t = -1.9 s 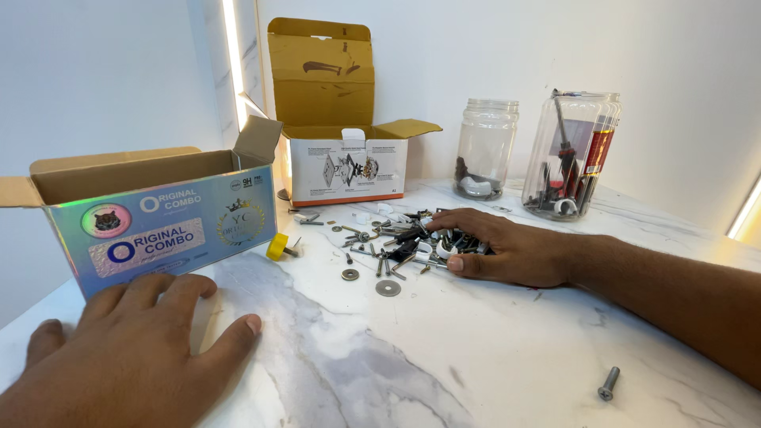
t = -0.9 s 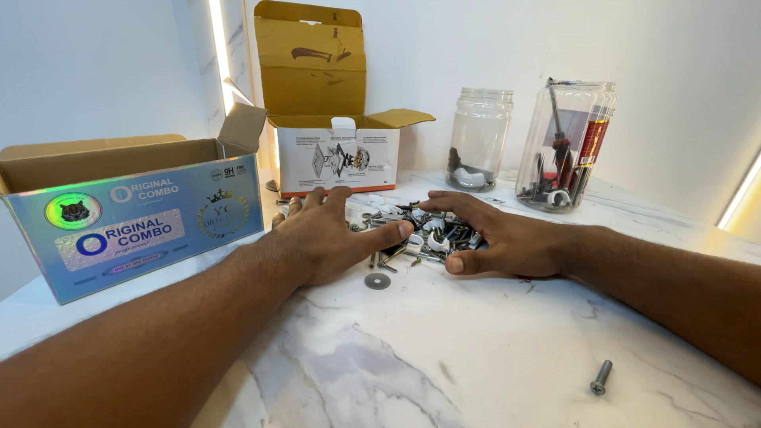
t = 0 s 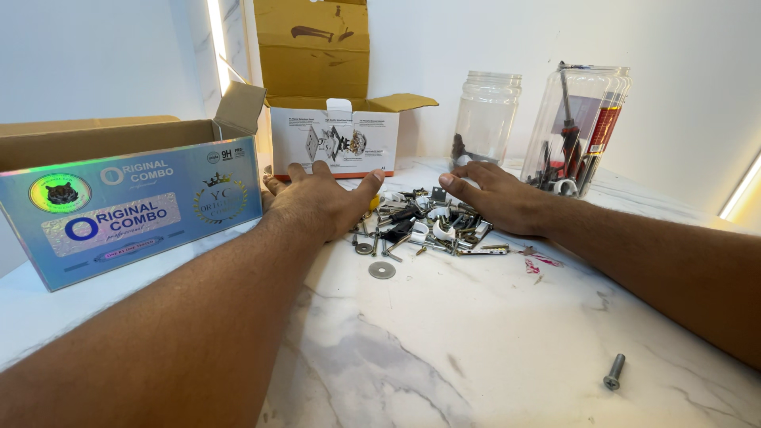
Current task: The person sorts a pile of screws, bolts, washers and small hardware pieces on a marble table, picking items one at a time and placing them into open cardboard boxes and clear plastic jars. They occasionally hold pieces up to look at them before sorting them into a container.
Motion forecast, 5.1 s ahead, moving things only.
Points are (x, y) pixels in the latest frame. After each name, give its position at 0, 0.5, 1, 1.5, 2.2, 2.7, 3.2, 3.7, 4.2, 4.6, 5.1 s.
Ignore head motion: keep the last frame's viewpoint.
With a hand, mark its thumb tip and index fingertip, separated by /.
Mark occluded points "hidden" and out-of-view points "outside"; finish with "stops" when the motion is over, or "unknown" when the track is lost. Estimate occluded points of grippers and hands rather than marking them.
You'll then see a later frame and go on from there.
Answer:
pile of screws and small hardware: (426, 225) (436, 227) (450, 222) (470, 218) stops
white plastic clip: hidden hidden hidden (445, 208) (465, 179) (508, 113) hidden hidden hidden hidden hidden
white plastic clip: hidden hidden hidden hidden hidden hidden hidden hidden hidden (447, 186) (485, 130)
left hand: (375, 181)/(314, 167) (414, 193)/(368, 185) (441, 226)/(414, 210) (439, 222)/(414, 226) (434, 198)/(414, 203) (439, 206)/(440, 197) (439, 210)/(438, 200) (435, 207)/(429, 190) (436, 189)/(432, 181) (445, 182)/(447, 177) (450, 211)/(440, 185)
right hand: (447, 176)/(459, 180) (442, 190)/(447, 191) (440, 236)/(431, 204) (455, 203)/(448, 207) (452, 184)/(455, 174) (495, 129)/(492, 114) (596, 41)/(607, 35) (455, 187)/(440, 182) (447, 205)/(442, 184) (444, 198)/(439, 173) (483, 147)/(487, 126)

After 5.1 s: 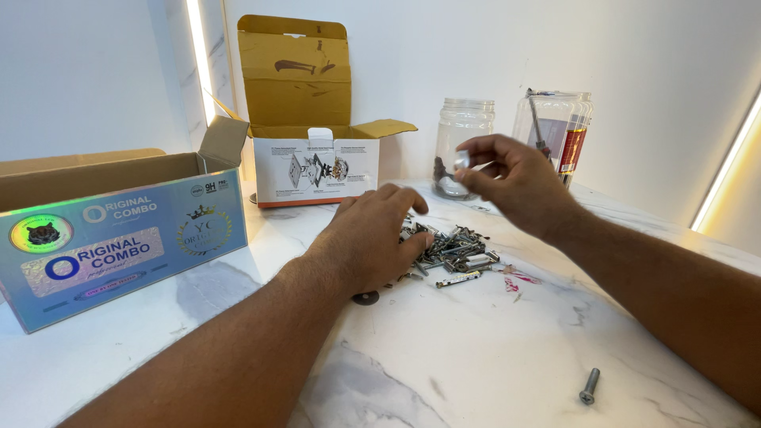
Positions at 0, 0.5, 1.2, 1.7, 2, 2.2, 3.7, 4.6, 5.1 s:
pile of screws and small hardware: (449, 251) (449, 251) (449, 251) (449, 251) (449, 251) (449, 251) (449, 251) (438, 263) (431, 265)
white plastic clip: (461, 159) (565, 69) hidden hidden hidden hidden hidden hidden hidden
white plastic clip: hidden hidden hidden (393, 260) (393, 260) (393, 260) (559, 70) hidden hidden
left hand: (430, 239)/(420, 213) (427, 253)/(408, 244) (414, 238)/(406, 238) (388, 230)/(371, 221) (382, 234)/(369, 238) (381, 230)/(373, 235) (414, 244)/(399, 238) (412, 245)/(403, 242) (406, 240)/(400, 222)
right hand: (459, 176)/(463, 156) (565, 81)/(579, 64) (424, 245)/(412, 225) (427, 252)/(428, 247) (429, 242)/(428, 236) (429, 250)/(419, 230) (555, 78)/(564, 73) (422, 255)/(409, 229) (430, 246)/(421, 242)

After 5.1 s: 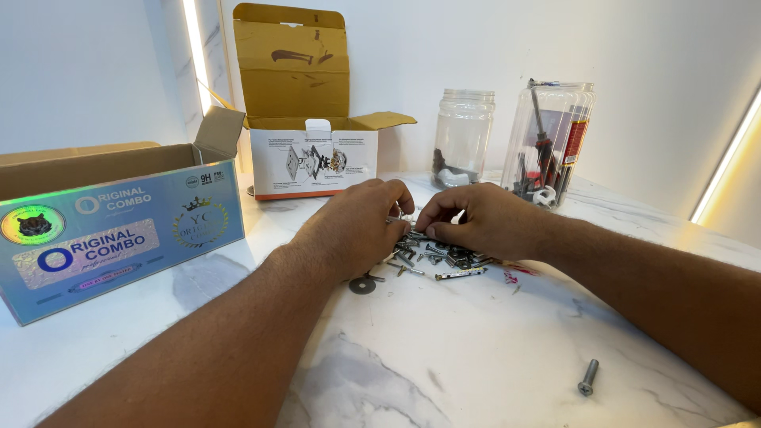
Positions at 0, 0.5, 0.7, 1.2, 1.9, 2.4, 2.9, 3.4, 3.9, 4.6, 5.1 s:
pile of screws and small hardware: (430, 252) (409, 241) (405, 242) (458, 242) stops
narrow white circuit strip: (460, 273) (466, 268) (457, 258) (446, 243) stops
long black plastic piece: hidden hidden hidden hidden (417, 194) (455, 149) (571, 67) hidden hidden hidden hidden
left hand: (405, 229)/(399, 211) (382, 229)/(358, 224) (379, 225)/(364, 229) (385, 188)/(369, 196) (410, 172)/(399, 186) (410, 215)/(400, 220) (408, 225)/(398, 236) (424, 242)/(393, 251) (417, 240)/(404, 245) (415, 219)/(404, 213) (418, 220)/(402, 220)
right hand: (429, 235)/(421, 231) (421, 257)/(412, 247) (419, 245)/(417, 241) (417, 223)/(416, 219) (419, 205)/(410, 196) (478, 148)/(475, 148) (594, 59)/(603, 57) (547, 118)/(543, 116) (422, 248)/(418, 230) (431, 228)/(432, 219) (416, 241)/(423, 226)

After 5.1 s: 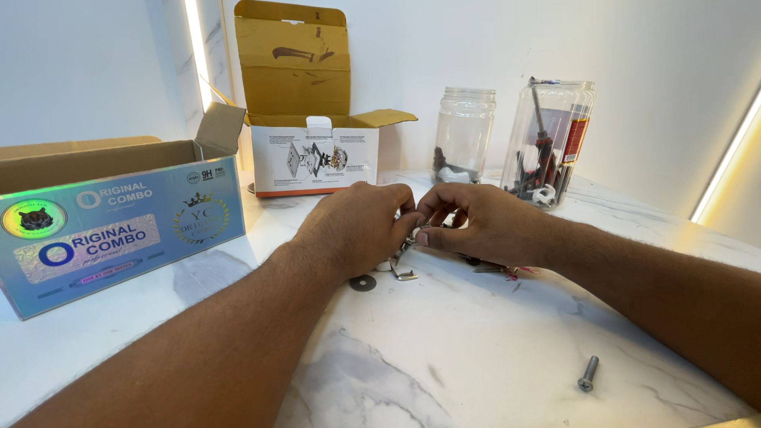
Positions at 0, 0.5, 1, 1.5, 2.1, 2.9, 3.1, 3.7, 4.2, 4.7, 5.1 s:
narrow white circuit strip: (444, 241) (444, 241) (444, 241) (444, 241) (444, 241) (444, 241) (444, 241) (434, 239) (437, 215) (453, 188) (438, 182)
curved black plastic piece: hidden hidden (465, 142) (584, 60) hidden hidden hidden hidden hidden hidden hidden
left hand: (416, 218)/(401, 219) (444, 182)/(413, 192) (426, 199)/(400, 212) (431, 217)/(401, 243) (426, 254)/(402, 247) (414, 242)/(402, 244) (414, 243)/(402, 244) (408, 241)/(402, 240) (406, 241)/(402, 241) (405, 241)/(403, 239) (437, 222)/(421, 201)
right hand: (414, 239)/(422, 224) (416, 236)/(415, 235) (498, 132)/(490, 126) (616, 64)/(622, 62) (458, 208)/(452, 195) (457, 227)/(456, 216) (463, 228)/(456, 222) (448, 237)/(434, 229) (448, 214)/(446, 215) (458, 192)/(446, 183) (448, 191)/(442, 181)

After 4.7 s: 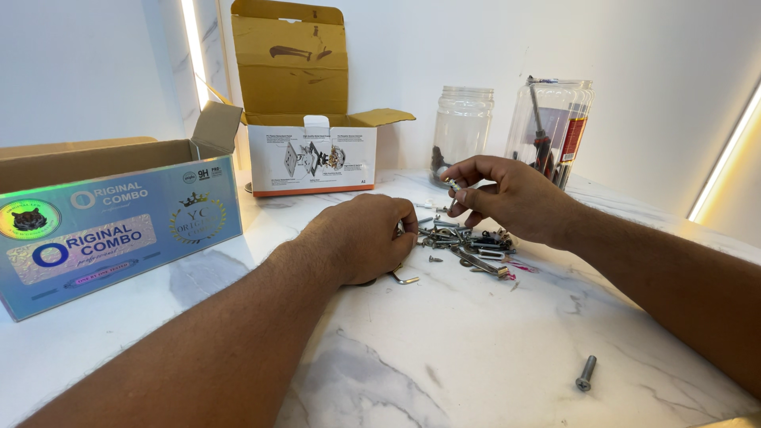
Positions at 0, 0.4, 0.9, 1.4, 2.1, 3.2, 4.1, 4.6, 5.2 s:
narrow white circuit strip: (454, 187) (440, 181) (428, 199) (377, 121) (463, 134) (463, 145) (454, 150) (450, 162) (432, 172)
left hand: (405, 241)/(402, 240) (437, 222)/(421, 201) (420, 196)/(409, 200) (352, 129)/(354, 124) (444, 149)/(447, 172) (453, 167)/(454, 188) (460, 176)/(445, 199) (462, 187)/(434, 219) (445, 194)/(420, 219)
right hand: (458, 192)/(446, 183) (448, 191)/(442, 181) (438, 208)/(431, 198) (454, 177)/(444, 176) (484, 118)/(467, 127) (479, 126)/(463, 138) (469, 138)/(454, 146) (459, 156)/(455, 152) (444, 177)/(445, 172)

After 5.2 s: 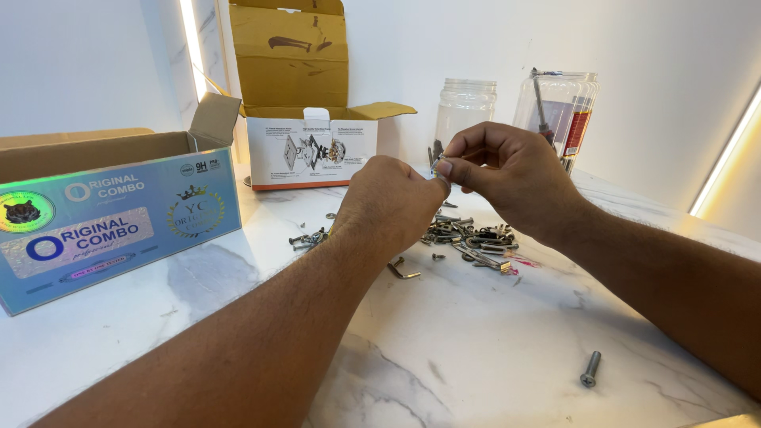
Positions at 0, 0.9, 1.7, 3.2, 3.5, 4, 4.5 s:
narrow white circuit strip: (434, 163) (440, 167) (447, 201) (432, 180) (427, 189) (440, 188) (434, 195)
left hand: (446, 186)/(421, 212) (438, 186)/(417, 203) (437, 204)/(415, 202) (425, 189)/(403, 198) (432, 196)/(414, 186) (416, 197)/(409, 211) (415, 212)/(403, 220)
right hand: (445, 169)/(446, 164) (458, 166)/(454, 157) (453, 187)/(446, 188) (451, 175)/(444, 178) (454, 179)/(448, 189) (452, 177)/(445, 197) (445, 198)/(438, 194)

